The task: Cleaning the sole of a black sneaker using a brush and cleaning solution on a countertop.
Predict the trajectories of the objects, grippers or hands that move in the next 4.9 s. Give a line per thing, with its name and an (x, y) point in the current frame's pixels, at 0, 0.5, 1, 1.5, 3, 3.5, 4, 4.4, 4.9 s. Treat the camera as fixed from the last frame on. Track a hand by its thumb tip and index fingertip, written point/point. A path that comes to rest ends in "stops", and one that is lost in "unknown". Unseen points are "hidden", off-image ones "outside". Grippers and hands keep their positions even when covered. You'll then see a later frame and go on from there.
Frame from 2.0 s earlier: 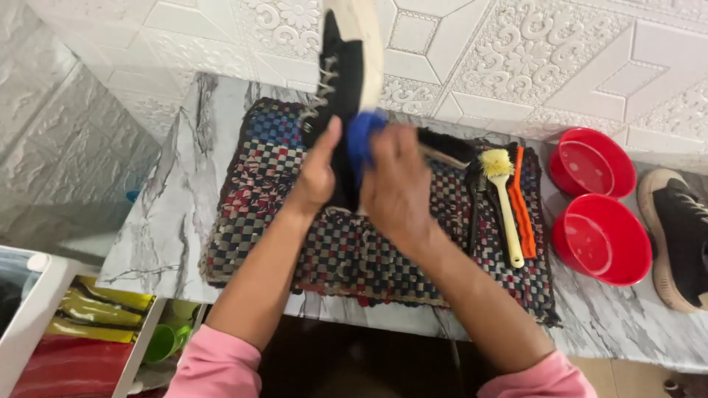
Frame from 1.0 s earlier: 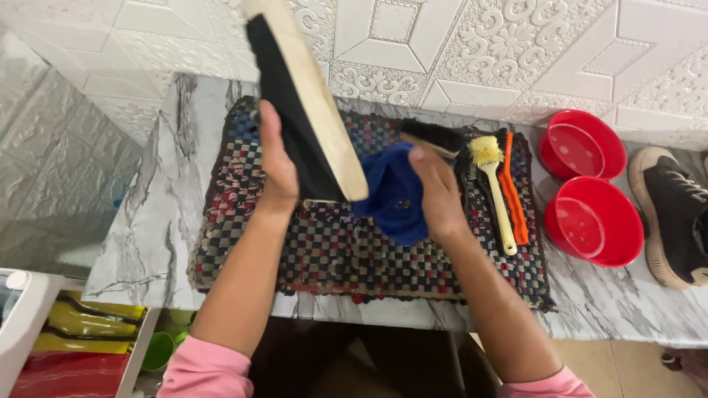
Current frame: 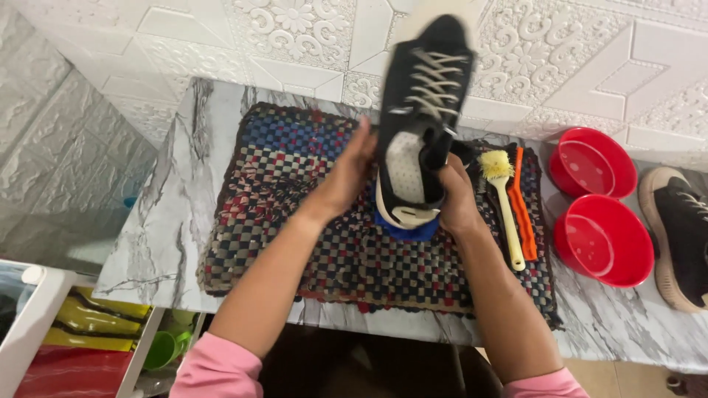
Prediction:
black sneaker with white sole: (423, 116) (336, 83) (374, 93) (387, 92) (372, 94) (377, 97) (366, 100) (356, 98) (363, 96)
blue cloth: (407, 227) (466, 129) (396, 224) (377, 194) hidden hidden (416, 159) (445, 214) (422, 224)
left hand: (366, 106)/(403, 112) (301, 96)/(345, 69) (344, 113)/(362, 84) (357, 117)/(381, 89) (329, 120)/(366, 92) (340, 123)/(362, 85) (317, 116)/(351, 83) (305, 106)/(369, 95) (312, 104)/(375, 99)
right hand: (417, 155)/(404, 142) (476, 163)/(493, 115) (394, 172)/(400, 147) (394, 150)/(400, 117) (376, 152)/(358, 124) (341, 131)/(331, 124) (373, 191)/(399, 213) (484, 185)/(462, 193) (369, 154)/(389, 131)

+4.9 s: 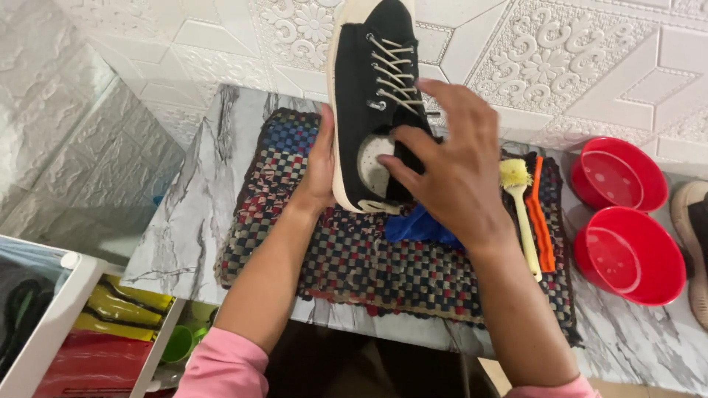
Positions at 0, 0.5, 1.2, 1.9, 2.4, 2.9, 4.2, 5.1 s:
black sneaker with white sole: (376, 99) (384, 110) (382, 116) (368, 112) (373, 106) (373, 101) (355, 105) (400, 120)
left hand: (326, 107)/(388, 102) (336, 113)/(369, 105) (327, 113)/(351, 97) (298, 109)/(375, 92) (322, 123)/(336, 75) (345, 131)/(335, 69) (293, 107)/(316, 78) (379, 181)/(361, 114)
right hand: (380, 155)/(400, 133) (397, 120)/(402, 122) (375, 145)/(366, 147) (377, 135)/(370, 122) (430, 126)/(431, 107) (419, 132)/(432, 109) (400, 165)/(391, 127) (396, 159)/(406, 139)

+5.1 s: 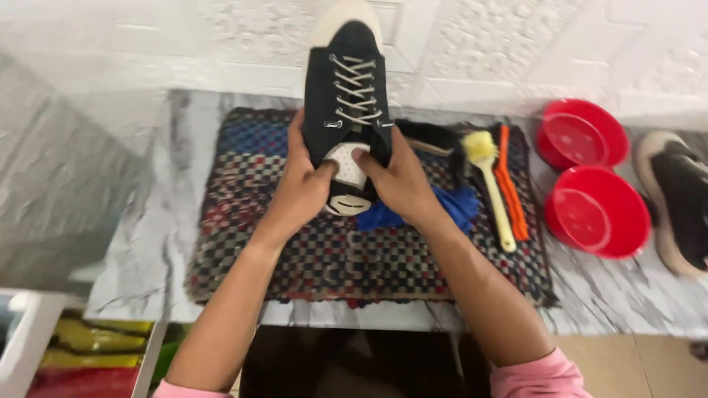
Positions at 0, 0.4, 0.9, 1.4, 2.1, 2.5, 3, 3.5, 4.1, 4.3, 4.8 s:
black sneaker with white sole: (348, 108) (499, 110) outside outside (671, 214) stops
black sneaker with dirty sole: (675, 201) (675, 201) (675, 201) (675, 201) (675, 201) outside (451, 102) (308, 68) (357, 102) (345, 111) (344, 114)
left hand: (341, 173)/(313, 106) (425, 194)/(431, 129) (392, 220)/(411, 216) (388, 230)/(403, 223) (393, 240)/(407, 236) (379, 219)/(398, 211) (382, 176)/(409, 115) (338, 125)/(272, 80) (349, 148)/(341, 107) (340, 136)/(324, 85) (290, 118)/(319, 97)
right hand: (355, 148)/(365, 126) (519, 149)/(516, 138) outside outside (707, 213)/outside outside (551, 120)/(562, 126) (394, 122)/(392, 91) (359, 149)/(359, 113) (347, 156)/(354, 121) (479, 203)/(490, 200)

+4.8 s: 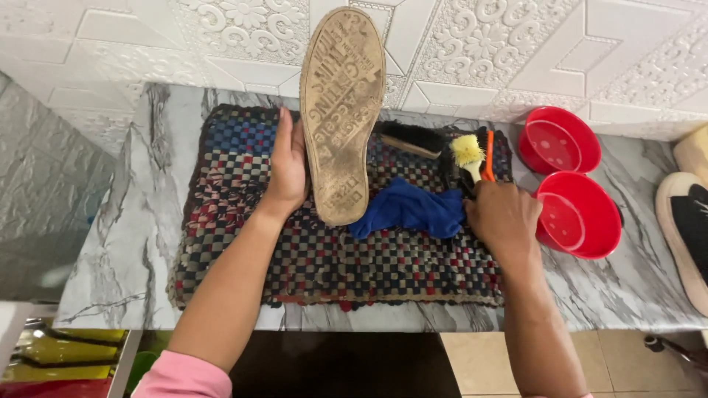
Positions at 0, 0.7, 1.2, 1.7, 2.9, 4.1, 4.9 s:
black sneaker with dirty sole: (341, 114) (326, 115) (326, 118) (324, 115) (327, 118) (353, 130) (354, 127)
thin black brush: (465, 186) (539, 189) (579, 151) (591, 149) (601, 221) (366, 83) (371, 67)
left hand: (291, 116)/(318, 96) (275, 112)/(319, 89) (279, 117)/(314, 89) (278, 120)/(308, 90) (275, 119)/(307, 94) (347, 154)/(347, 110) (348, 162)/(353, 123)
right hand: (469, 204)/(480, 201) (547, 190)/(537, 184) (597, 165)/(581, 154) (610, 167)/(591, 155) (620, 253)/(610, 249) (357, 94)/(400, 103) (371, 62)/(419, 93)

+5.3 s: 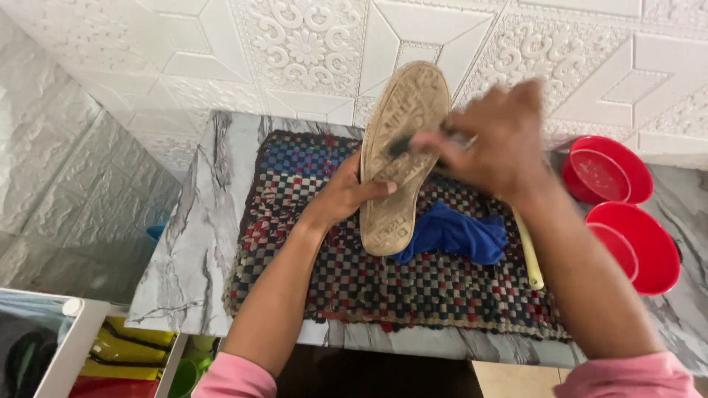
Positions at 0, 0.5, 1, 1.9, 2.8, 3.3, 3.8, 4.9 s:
black sneaker with dirty sole: (402, 157) (402, 155) (395, 150) (378, 145) (397, 155) (404, 163) (406, 167) (416, 166)
thin black brush: (418, 142) (435, 162) (631, 181) (659, 271) (572, 195) (412, 149) (415, 135) (451, 97)
left hand: (397, 187)/(400, 148) (397, 186)/(405, 149) (389, 182)/(392, 159) (380, 186)/(367, 137) (398, 186)/(401, 159) (403, 191)/(407, 145) (405, 195)/(411, 154) (412, 197)/(418, 152)
right hand: (412, 141)/(449, 145) (420, 163)/(470, 161) (671, 199)/(653, 186) (707, 298)/(688, 281) (588, 204)/(588, 224) (392, 149)/(446, 135) (400, 126)/(435, 100) (455, 86)/(508, 94)

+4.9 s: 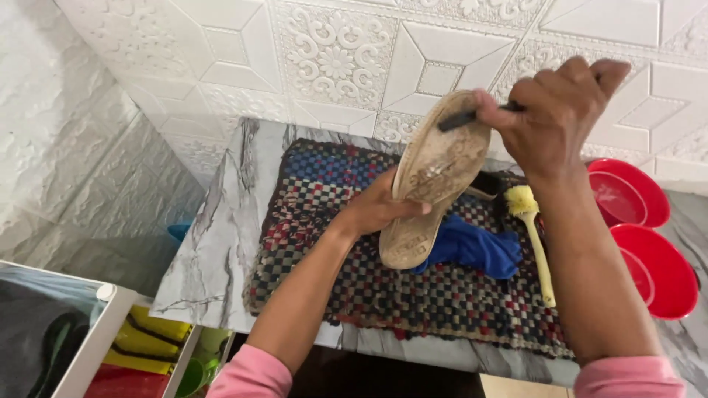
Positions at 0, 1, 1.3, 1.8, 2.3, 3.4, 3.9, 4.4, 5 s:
thin black brush: (470, 115) (419, 168) (439, 144) (451, 133) (448, 138) (458, 122) (454, 142) (447, 168) (637, 183)
right hand: (475, 105)/(524, 115) (427, 137)/(461, 160) (428, 161)/(493, 135) (452, 128)/(502, 87) (507, 65)/(518, 94) (494, 89)/(512, 113) (472, 121)/(508, 141) (464, 150)/(492, 154) (645, 210)/(650, 189)

